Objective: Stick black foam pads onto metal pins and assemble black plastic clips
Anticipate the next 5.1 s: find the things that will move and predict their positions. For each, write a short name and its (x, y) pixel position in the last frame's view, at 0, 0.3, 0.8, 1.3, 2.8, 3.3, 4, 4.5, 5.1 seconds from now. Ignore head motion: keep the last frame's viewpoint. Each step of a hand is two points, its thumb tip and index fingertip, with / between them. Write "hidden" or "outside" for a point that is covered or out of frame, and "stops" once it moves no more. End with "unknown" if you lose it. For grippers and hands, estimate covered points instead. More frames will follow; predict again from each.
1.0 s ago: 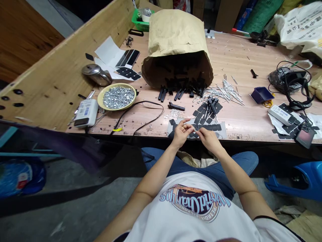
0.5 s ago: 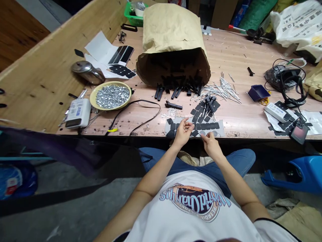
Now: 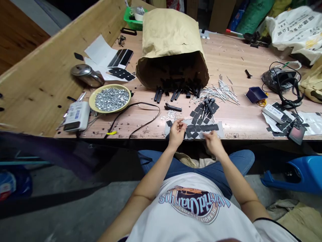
metal pin with black end: (205, 134) (204, 135) (195, 140) (195, 137) hidden hidden hidden hidden hidden
metal pin with black end: hidden hidden hidden hidden (196, 121) (189, 122) (191, 125) (192, 130) (204, 134)
left hand: (186, 123)/(184, 120) (185, 123)/(183, 120) (182, 123)/(180, 120) (195, 134)/(191, 135) (177, 116)/(178, 117) (187, 119)/(181, 115) (188, 125)/(183, 116) (190, 127)/(188, 118) (188, 123)/(184, 117)
right hand: (207, 135)/(203, 133) (205, 136)/(200, 134) (196, 144)/(191, 141) (196, 142)/(192, 138) (195, 123)/(193, 123) (190, 124)/(188, 125) (191, 128)/(191, 132) (191, 133)/(191, 132) (206, 135)/(202, 133)

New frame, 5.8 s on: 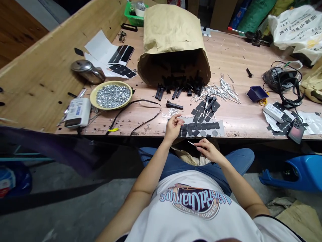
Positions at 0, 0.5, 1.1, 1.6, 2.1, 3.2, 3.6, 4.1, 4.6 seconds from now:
metal pin with black end: (193, 144) (198, 132) (199, 142) hidden hidden hidden hidden hidden hidden
metal pin with black end: (210, 108) (210, 108) (209, 108) (206, 111) (189, 120) (211, 127) (213, 130) (218, 127) hidden
left hand: (184, 119)/(181, 116) (198, 129)/(195, 132) (200, 140)/(199, 139) (175, 116)/(177, 117) (185, 116)/(180, 115) (194, 125)/(190, 115) (190, 121)/(186, 114) (189, 120)/(186, 114) (173, 116)/(172, 113)
right hand: (196, 147)/(191, 146) (200, 137)/(195, 133) (211, 113)/(205, 113) (207, 112)/(200, 113) (190, 122)/(188, 124) (211, 131)/(207, 127) (211, 134)/(207, 131) (215, 132)/(211, 129) (210, 121)/(202, 116)

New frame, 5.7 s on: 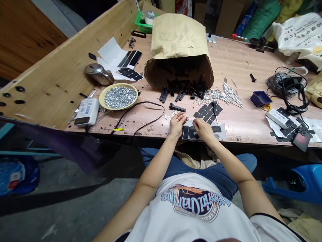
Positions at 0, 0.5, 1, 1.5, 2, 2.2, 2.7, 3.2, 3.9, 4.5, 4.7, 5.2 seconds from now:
metal pin with black end: (191, 121) (192, 122) (192, 124) (193, 125) (194, 126) (193, 127) (193, 125) (194, 126) (196, 128) (205, 137) (213, 134) (207, 138)
left hand: (187, 115)/(183, 114) (189, 117)/(188, 118) (191, 120)/(189, 119) (193, 122)/(191, 123) (195, 123)/(191, 125) (195, 122)/(191, 125) (192, 120)/(192, 123) (194, 122)/(192, 124) (194, 121)/(194, 124) (189, 119)/(192, 121) stops
right hand: (193, 122)/(192, 123) (194, 123)/(194, 125) (194, 124)/(194, 126) (194, 126)/(194, 128) (192, 125)/(195, 133) (191, 127)/(195, 130) (193, 125)/(195, 131) (194, 127)/(194, 130) (199, 132)/(196, 129) (211, 136)/(207, 134) (212, 135)/(208, 134) (204, 140)/(200, 138)

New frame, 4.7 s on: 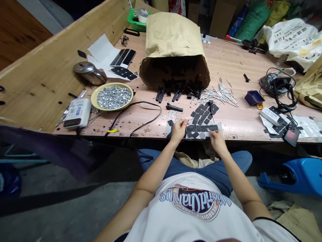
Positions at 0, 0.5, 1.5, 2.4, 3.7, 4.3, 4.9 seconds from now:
metal pin with black end: (210, 132) (205, 136) hidden hidden hidden hidden hidden
metal pin with black end: (211, 110) (211, 110) (209, 113) (190, 122) (204, 135) (195, 141) hidden
left hand: (187, 120)/(190, 121) (187, 120)/(189, 122) (176, 115)/(177, 115) (189, 119)/(181, 113) (188, 121)/(186, 116) (183, 119)/(182, 116) (178, 103)/(170, 99)
right hand: (209, 134)/(205, 133) (202, 138)/(197, 137) (208, 116)/(203, 116) (191, 123)/(191, 125) (208, 137)/(204, 134) (198, 146)/(193, 144) (197, 123)/(194, 120)

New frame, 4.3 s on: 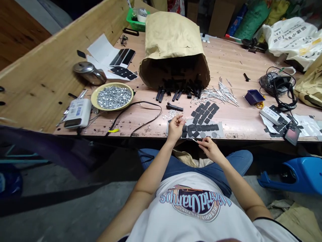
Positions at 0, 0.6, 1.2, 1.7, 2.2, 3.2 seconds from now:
bunch of black plastic clips: (185, 91) (185, 91) (184, 87) (181, 89) (185, 106) (181, 114)
left hand: (184, 119)/(182, 116) (178, 103)/(170, 99) (185, 93)/(180, 88) (181, 93)/(179, 95) (192, 108)/(190, 107) (191, 117)/(190, 115)
right hand: (198, 145)/(193, 143) (197, 123)/(194, 120) (196, 84)/(204, 85) (198, 95)/(197, 94) (190, 116)/(190, 105) (191, 124)/(186, 120)

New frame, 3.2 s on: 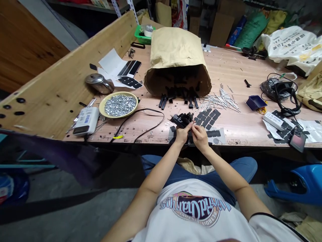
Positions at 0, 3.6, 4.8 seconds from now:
bunch of black plastic clips: (183, 121) (187, 132) (191, 135)
few thin metal pins: hidden (207, 106) (204, 126)
left hand: (193, 123)/(192, 121) (192, 130)/(187, 125) (195, 133)/(191, 129)
right hand: (192, 130)/(188, 126) (205, 112)/(204, 113) (210, 125)/(213, 114)

